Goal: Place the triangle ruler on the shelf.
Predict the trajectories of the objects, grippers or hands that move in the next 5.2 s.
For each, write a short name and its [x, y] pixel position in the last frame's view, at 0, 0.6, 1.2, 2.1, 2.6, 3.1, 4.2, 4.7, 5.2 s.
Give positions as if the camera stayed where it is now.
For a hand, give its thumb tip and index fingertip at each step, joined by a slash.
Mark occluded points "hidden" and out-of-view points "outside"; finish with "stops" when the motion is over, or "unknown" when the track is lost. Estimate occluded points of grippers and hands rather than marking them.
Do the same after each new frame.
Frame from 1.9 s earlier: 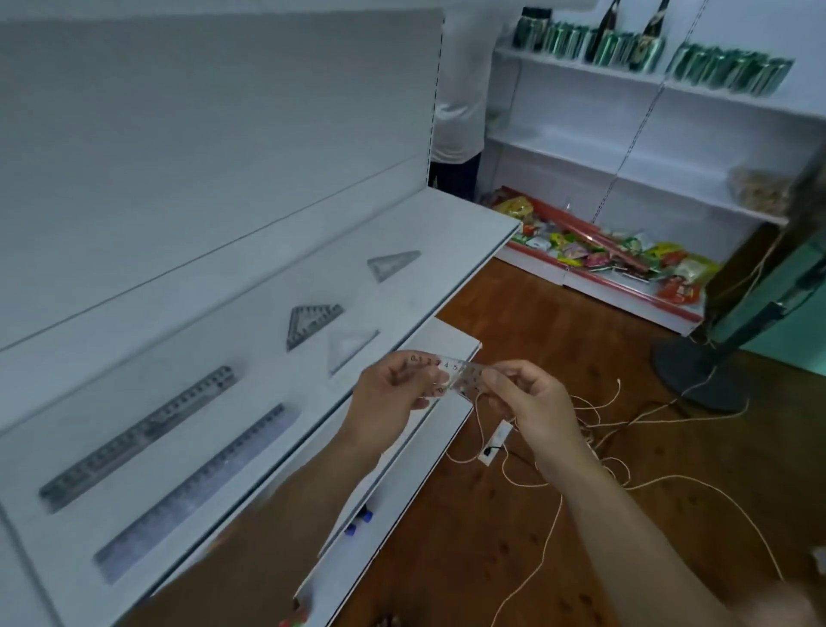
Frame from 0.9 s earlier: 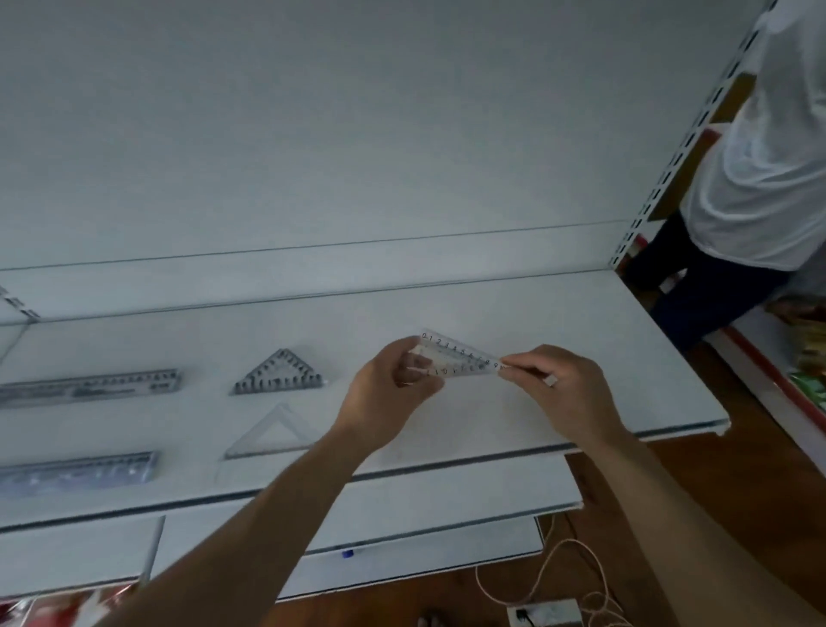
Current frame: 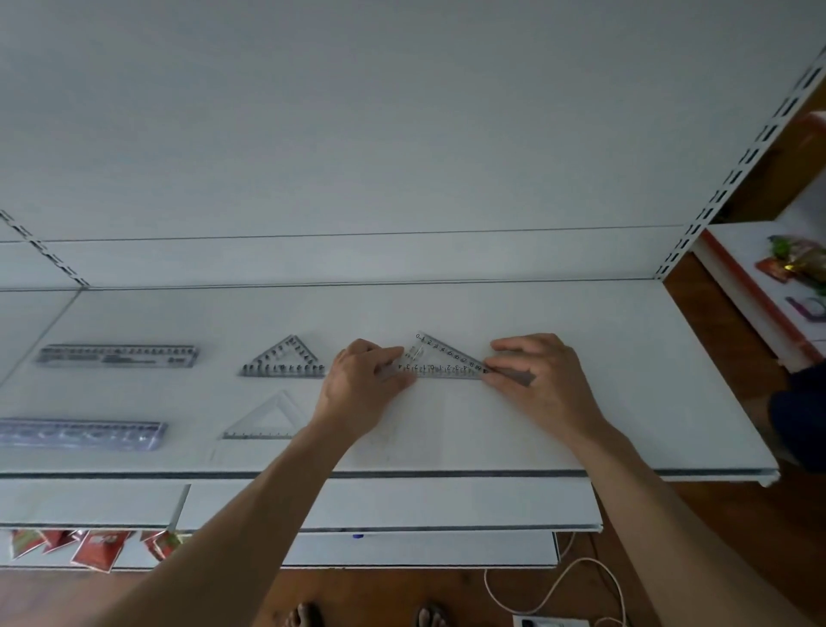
left hand: [410, 369]/[399, 345] [408, 368]/[400, 345] [383, 382]/[370, 348] outside outside outside outside outside outside
right hand: [485, 376]/[486, 364] [485, 376]/[486, 364] [478, 349]/[475, 341] outside outside outside outside outside outside

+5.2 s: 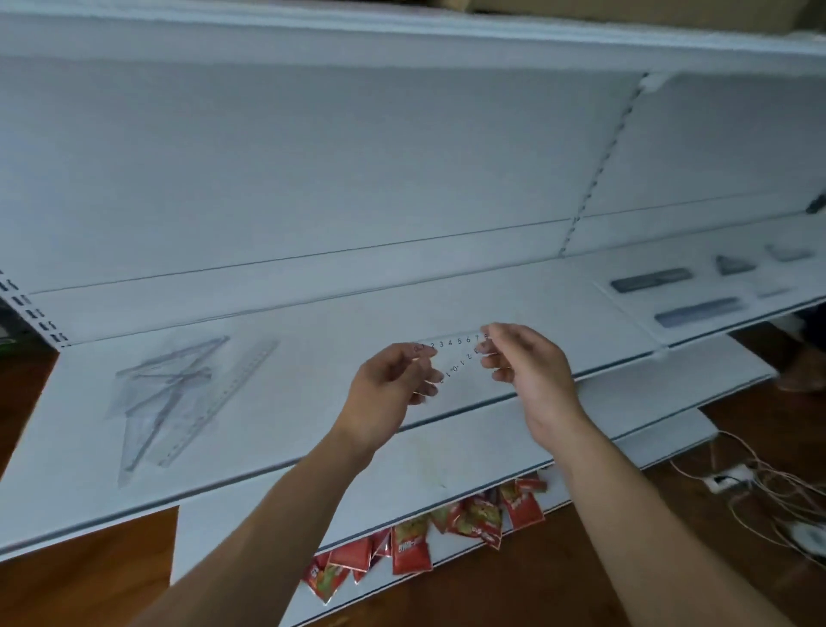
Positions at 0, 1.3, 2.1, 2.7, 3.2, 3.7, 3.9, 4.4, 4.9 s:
clear narrow triangle ruler with black markings: [454, 354] outside outside outside [825, 237] [824, 237] outside stops
left hand: [421, 363]/[433, 357] outside outside/[819, 238] [789, 255]/[768, 237] [787, 258]/[766, 241] [790, 256]/[770, 240] [794, 256]/[761, 234] [784, 255]/[765, 250] [791, 255]/[771, 253]
right hand: [491, 327]/[482, 335] outside outside [810, 250]/[802, 244] stops

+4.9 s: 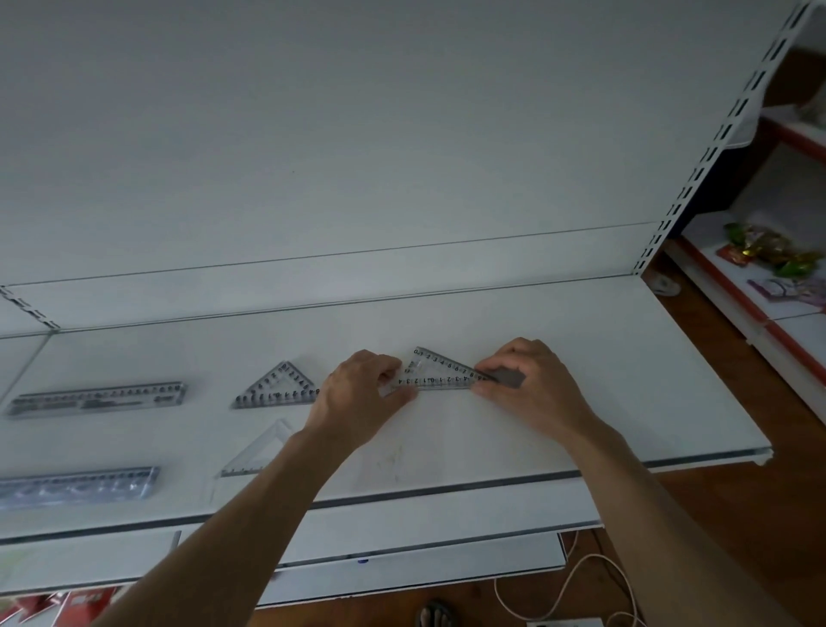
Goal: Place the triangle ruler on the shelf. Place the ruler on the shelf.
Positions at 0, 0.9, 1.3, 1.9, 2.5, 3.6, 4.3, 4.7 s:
left hand: [414, 386]/[399, 370] outside outside outside outside outside outside outside
right hand: [472, 386]/[472, 371] [154, 414]/[166, 389] outside outside outside outside outside outside

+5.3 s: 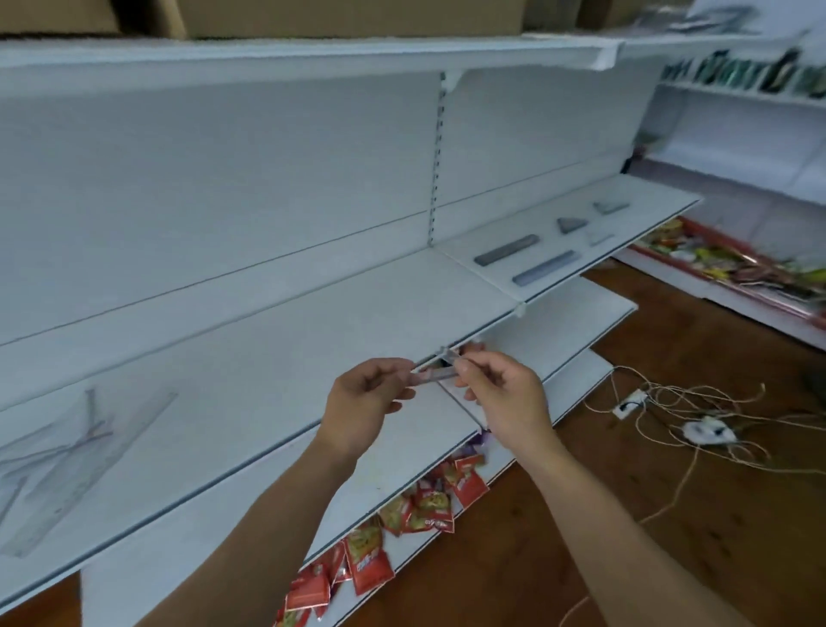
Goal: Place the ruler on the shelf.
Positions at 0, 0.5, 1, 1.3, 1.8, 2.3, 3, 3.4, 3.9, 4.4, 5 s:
clear isosceles triangle ruler with faint markings: [438, 366] [665, 364] [698, 277] [680, 242] [622, 217] [599, 233] stops
left hand: [406, 372]/[413, 368] [635, 357]/[641, 352] [671, 277]/[676, 274] [657, 243]/[664, 238] [611, 219]/[603, 216] [596, 233]/[583, 234] [596, 237]/[585, 236] [596, 237]/[585, 236] [597, 238]/[583, 236] [599, 241]/[583, 240] [560, 414]/[523, 424]
right hand: [460, 361]/[452, 366] [688, 364]/[681, 365] [714, 279]/[707, 279] [696, 240]/[691, 242] [633, 217]/[634, 207] [612, 230]/[606, 225] [610, 234]/[606, 230] [612, 234]/[607, 229] [613, 232]/[607, 229] [600, 217]/[591, 217] [509, 332]/[485, 331]

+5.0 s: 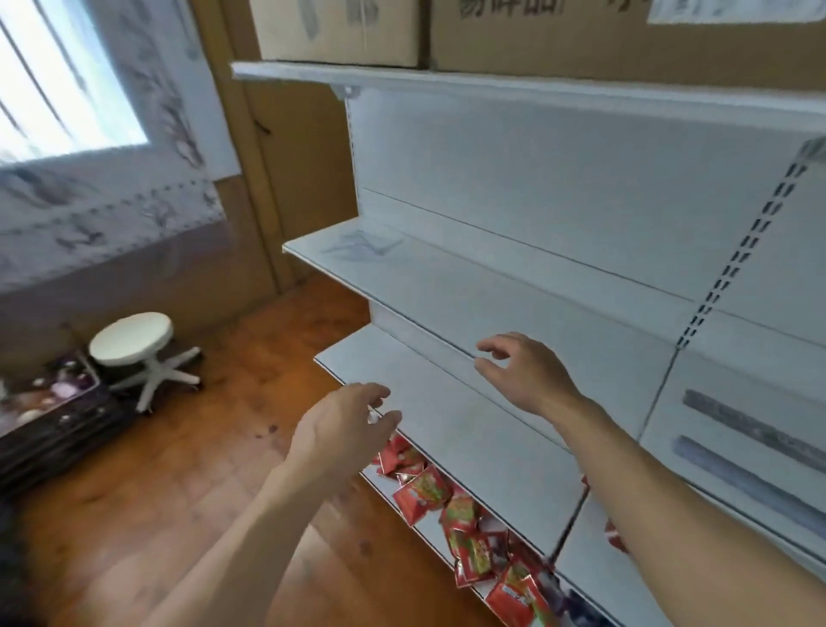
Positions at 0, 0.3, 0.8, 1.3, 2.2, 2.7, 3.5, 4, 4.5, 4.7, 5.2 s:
clear straight ruler: hidden [369, 261] [369, 261] [369, 261] [355, 271] [358, 265] [432, 282] [518, 378] [654, 473] [735, 469] [815, 437]
left hand: [400, 403]/[391, 384] [326, 364]/[320, 349] [309, 269]/[309, 263] [329, 251]/[335, 241] [328, 257]/[336, 253] [325, 254]/[328, 256] [391, 267]/[406, 269] [494, 329]/[510, 331] [609, 389]/[618, 389] [672, 388]/[675, 382] [723, 377]/[739, 363]
right hand: [477, 358]/[476, 346] [389, 325]/[392, 318] [348, 261]/[353, 257] [378, 258]/[390, 252] [370, 270]/[376, 263] [367, 263]/[380, 251] [408, 289]/[407, 284] [518, 419]/[520, 422] [686, 560]/[673, 549] [793, 551]/[776, 538] outside

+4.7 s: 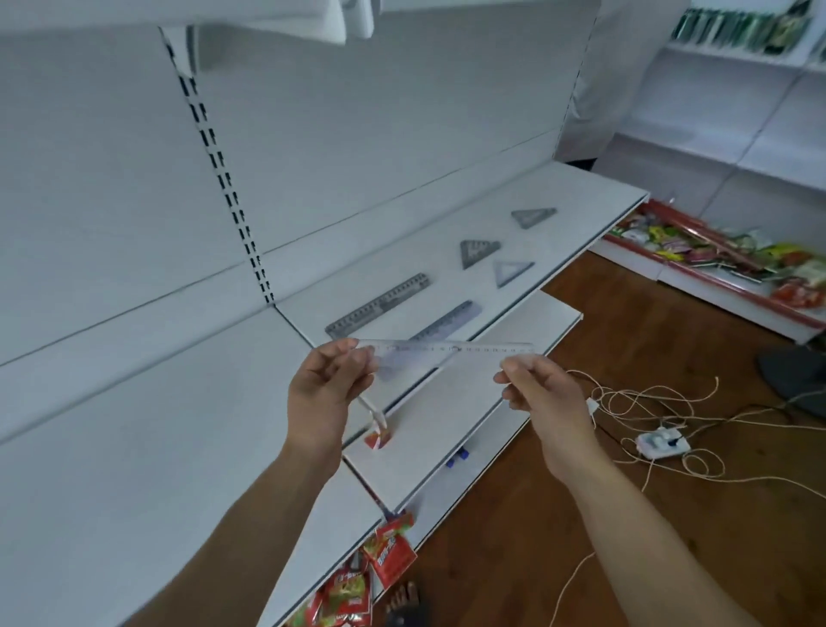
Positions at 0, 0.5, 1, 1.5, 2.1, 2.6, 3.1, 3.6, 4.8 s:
clear straight ruler: [440, 354] [415, 287] [389, 281] [380, 295] [378, 308] [380, 308] [382, 304] [366, 309] hidden
left hand: [362, 355]/[358, 348] [351, 302]/[345, 283] [351, 306]/[346, 285] [342, 316]/[331, 307] [344, 333]/[335, 316] [343, 335]/[335, 319] [350, 330]/[329, 313] [358, 359]/[324, 360] unknown
right hand: [506, 362]/[498, 367] [468, 271]/[468, 242] [439, 261]/[427, 249] [429, 274]/[415, 262] [426, 287]/[410, 277] [427, 285]/[413, 277] [432, 280]/[413, 266] [366, 298]/[346, 285] outside

